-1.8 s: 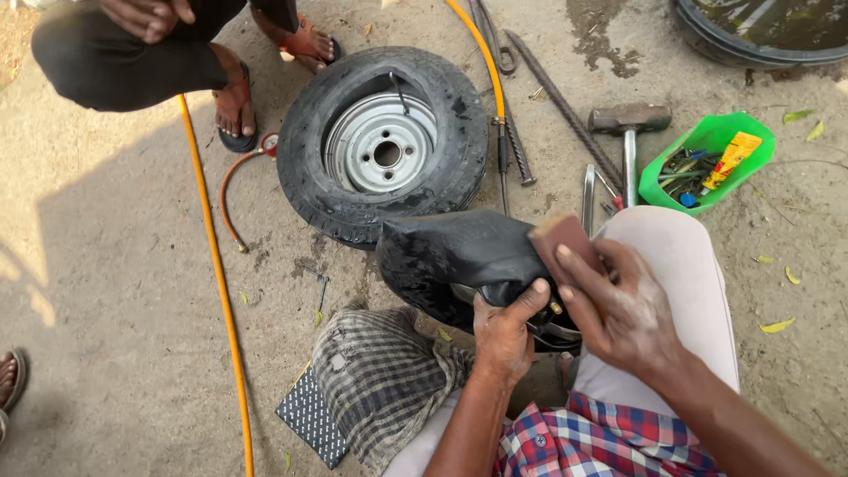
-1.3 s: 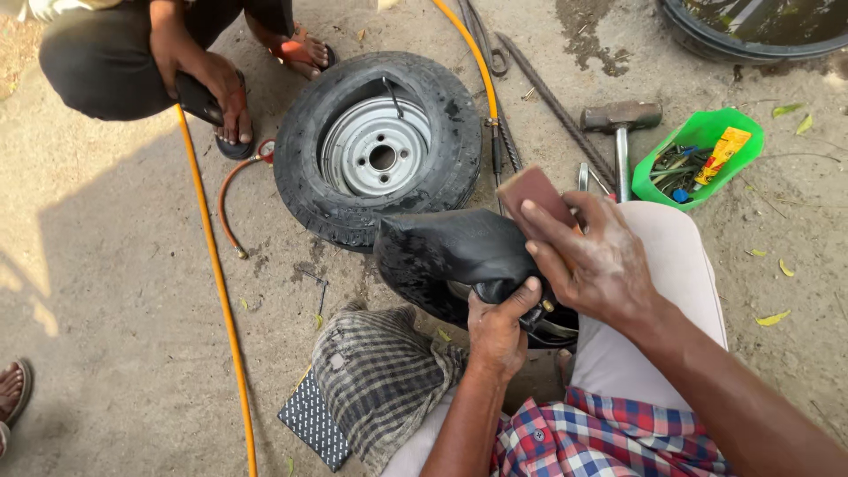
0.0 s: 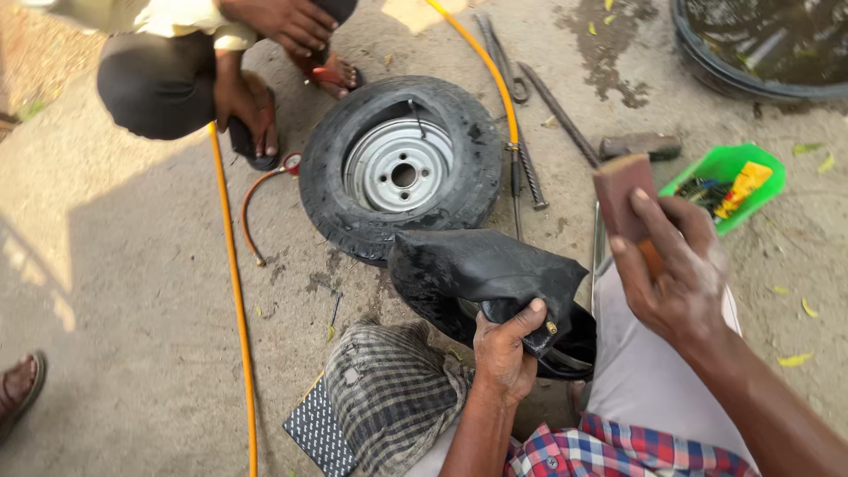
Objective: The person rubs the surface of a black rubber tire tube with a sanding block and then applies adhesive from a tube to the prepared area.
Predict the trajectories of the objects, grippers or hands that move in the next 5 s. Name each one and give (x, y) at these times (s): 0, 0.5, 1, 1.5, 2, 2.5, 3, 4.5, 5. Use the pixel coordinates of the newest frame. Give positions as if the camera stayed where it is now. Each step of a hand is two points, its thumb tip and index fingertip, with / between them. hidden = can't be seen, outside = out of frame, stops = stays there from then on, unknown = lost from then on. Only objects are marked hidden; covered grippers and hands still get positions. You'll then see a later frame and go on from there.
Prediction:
black rubber inner tube: (480, 276) (468, 261) (471, 266) (476, 264) (485, 271) (476, 252) (471, 271) (489, 260) (472, 265)
brown sanding block: (628, 205) (576, 285) (572, 254) (555, 222) (621, 226) (604, 278) (572, 250) (605, 290) (563, 218)
left hand: (539, 300)/(526, 273) (537, 296)/(523, 269) (543, 304)/(531, 276) (548, 314)/(537, 279) (554, 321)/(543, 284) (549, 316)/(538, 285) (544, 320)/(532, 288) (544, 301)/(533, 270) (540, 306)/(526, 272)
right hand: (605, 244)/(624, 200) (565, 295)/(572, 248) (565, 284)/(571, 243) (589, 281)/(593, 241) (605, 269)/(616, 230) (592, 292)/(595, 250) (570, 290)/(565, 253) (585, 310)/(591, 269) (573, 271)/(579, 229)

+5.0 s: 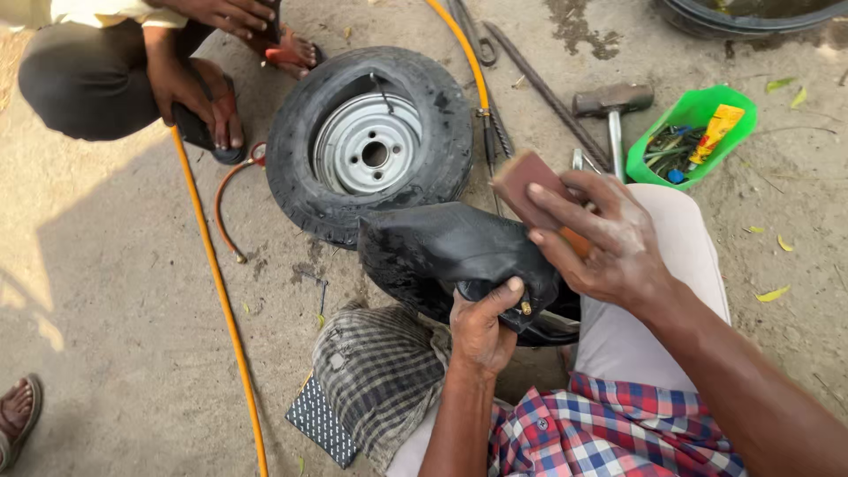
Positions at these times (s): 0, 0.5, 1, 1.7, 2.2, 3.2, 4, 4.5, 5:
black rubber inner tube: (450, 252) (445, 249) (443, 252) (449, 255) (444, 239) (449, 255) (457, 253) (468, 249) (461, 244)
brown sanding block: (537, 195) (544, 160) (574, 237) (583, 179) (550, 280) (523, 158) (534, 162) (598, 211) (558, 253)
left hand: (522, 287)/(507, 253) (508, 276)/(493, 242) (503, 274)/(490, 242) (509, 270)/(494, 240) (510, 267)/(497, 243) (519, 279)/(501, 250) (530, 282)/(518, 251) (532, 283)/(519, 252) (533, 281)/(521, 258)
right hand: (553, 249)/(553, 206) (548, 217)/(557, 171) (552, 251)/(568, 196) (556, 233)/(571, 186) (542, 281)/(550, 232) (542, 220)/(540, 181) (543, 223)/(546, 180) (570, 242)/(576, 195) (548, 275)/(539, 230)

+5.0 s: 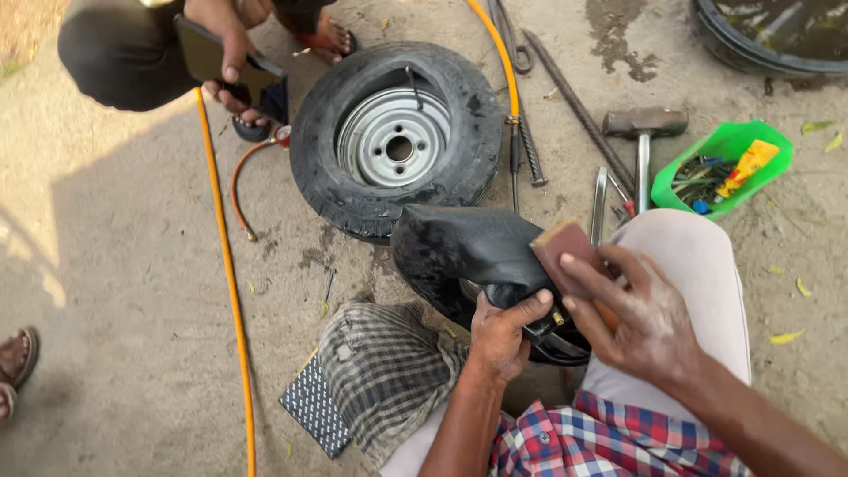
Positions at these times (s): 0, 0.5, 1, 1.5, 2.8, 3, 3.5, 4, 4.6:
black rubber inner tube: (472, 252) (464, 275) (355, 237) (419, 277) (442, 364) (450, 375) (437, 380) (429, 368) (454, 342)
brown sanding block: (572, 265) (562, 145) (750, 310) hidden hidden hidden hidden hidden (766, 318)
green plastic tool container: (722, 170) (722, 170) (722, 170) (766, 132) outside stops
left hand: (544, 292)/(531, 268) (521, 315)/(507, 284) (383, 243)/(369, 215) (397, 258)/(389, 242) (439, 361)/(450, 359) (398, 430)/(406, 433) (344, 349)/(341, 376) (350, 352)/(356, 376) (351, 167)/(349, 183)
right hand: (560, 287)/(554, 241) (557, 202)/(568, 156) (729, 323)/(753, 307) (683, 209)/(692, 183) (746, 186)/(749, 167) (579, 310)/(548, 252) (492, 298)/(501, 291) (453, 286)/(470, 280) (753, 232)/(769, 223)

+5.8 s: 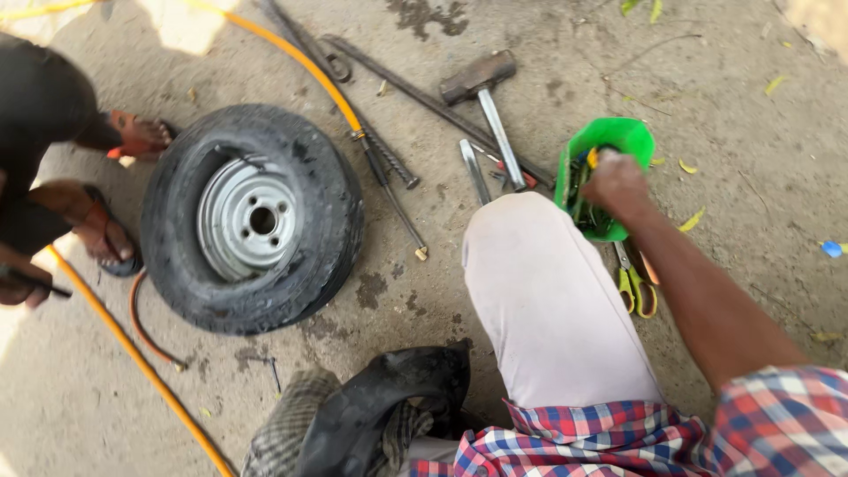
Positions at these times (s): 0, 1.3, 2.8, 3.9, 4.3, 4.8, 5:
yellow adhesive tube: (594, 159) hidden outside outside outside outside outside
left hand: (200, 430)/(220, 414) outside outside outside outside outside outside
right hand: (598, 182)/(606, 171) (412, 409)/(393, 375) (317, 457)/(315, 447) (319, 446)/(316, 440) (323, 444)/(319, 437) (327, 449)/(324, 439) (320, 467)/(320, 456)

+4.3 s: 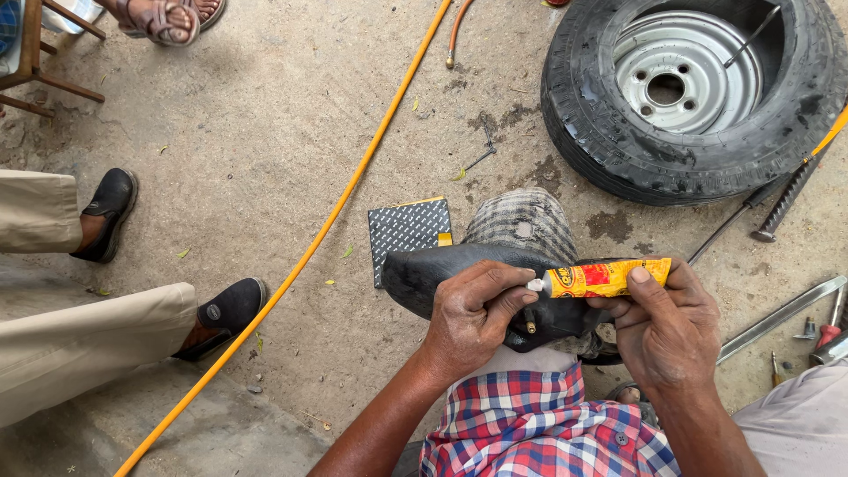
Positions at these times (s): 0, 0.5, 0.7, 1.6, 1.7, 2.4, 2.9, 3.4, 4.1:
yellow adhesive tube: (606, 278) (610, 282) (619, 285) (605, 291) (604, 290) (600, 290) (564, 282) (615, 274) (607, 276)
left hand: (533, 295)/(536, 277) (529, 282)/(530, 278) (519, 280)/(520, 273) (519, 282)/(522, 275) (519, 283)/(523, 276) (519, 284)/(521, 279) (518, 284)/(520, 279) (517, 282)/(519, 279) (524, 284)/(525, 277)
right hand: (642, 272)/(633, 263) (648, 280)/(641, 271) (654, 286)/(651, 279) (625, 291)/(634, 278) (625, 291)/(634, 278) (618, 290)/(624, 280) (574, 282)/(583, 268) (642, 264)/(641, 255) (648, 270)/(641, 257)

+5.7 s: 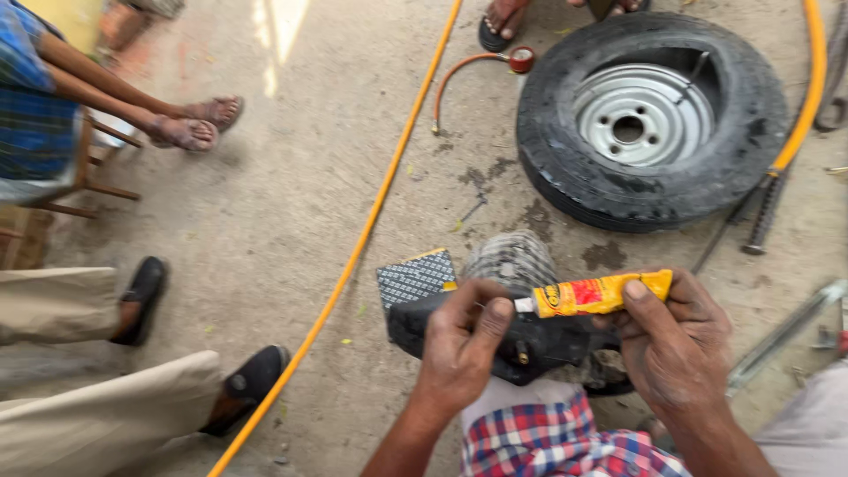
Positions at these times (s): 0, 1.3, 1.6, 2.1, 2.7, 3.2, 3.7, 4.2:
black rubber inner tube: (519, 338) hidden (547, 326) (531, 326) (515, 263) (540, 127) (679, 184) (573, 329)
yellow adhesive tube: (599, 294) outside hidden hidden hidden hidden hidden hidden
grey checked cloth: (510, 262) (510, 262) (510, 262) (510, 262) (557, 324) (555, 295) (687, 331) (687, 331)
right hand: (632, 282)/(623, 275) outside (694, 398)/(693, 390) (593, 333)/(597, 328) (594, 340)/(613, 302) (589, 347)/(601, 317) (569, 368)/(582, 313) (629, 471)/(608, 446)

